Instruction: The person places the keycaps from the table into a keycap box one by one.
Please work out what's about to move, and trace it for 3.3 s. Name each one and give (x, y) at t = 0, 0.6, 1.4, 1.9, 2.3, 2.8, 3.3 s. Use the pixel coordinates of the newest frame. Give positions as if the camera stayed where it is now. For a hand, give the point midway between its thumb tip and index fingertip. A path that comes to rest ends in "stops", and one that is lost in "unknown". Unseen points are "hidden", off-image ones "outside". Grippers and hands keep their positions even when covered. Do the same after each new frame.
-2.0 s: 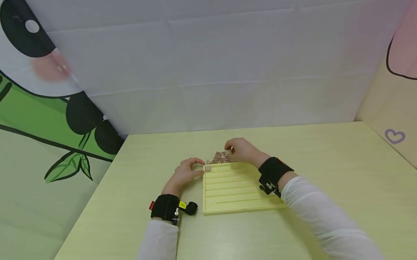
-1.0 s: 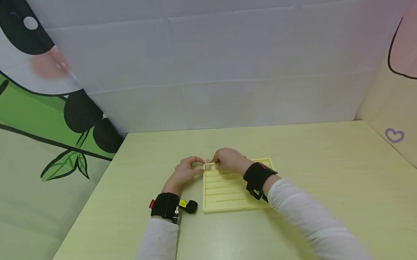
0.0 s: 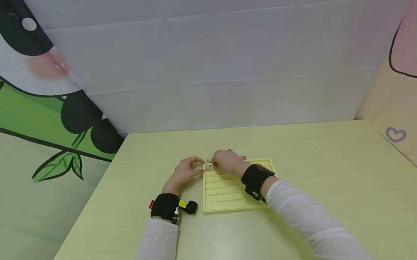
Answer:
right hand: (210, 167) (209, 166) (218, 154) (233, 149) (232, 153) (233, 158) (232, 161)

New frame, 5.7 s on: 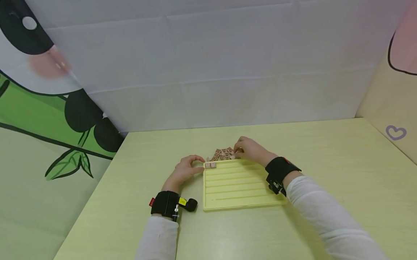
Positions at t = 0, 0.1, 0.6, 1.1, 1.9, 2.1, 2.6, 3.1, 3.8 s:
pinkish beige keycap: (236, 154) (235, 152) (236, 152) (230, 152) (230, 149) (229, 150) (224, 158) (220, 165) (217, 167)
right hand: (228, 154) (229, 152) (230, 152) (224, 154) (224, 152) (223, 152) (219, 159) (215, 166) (211, 167)

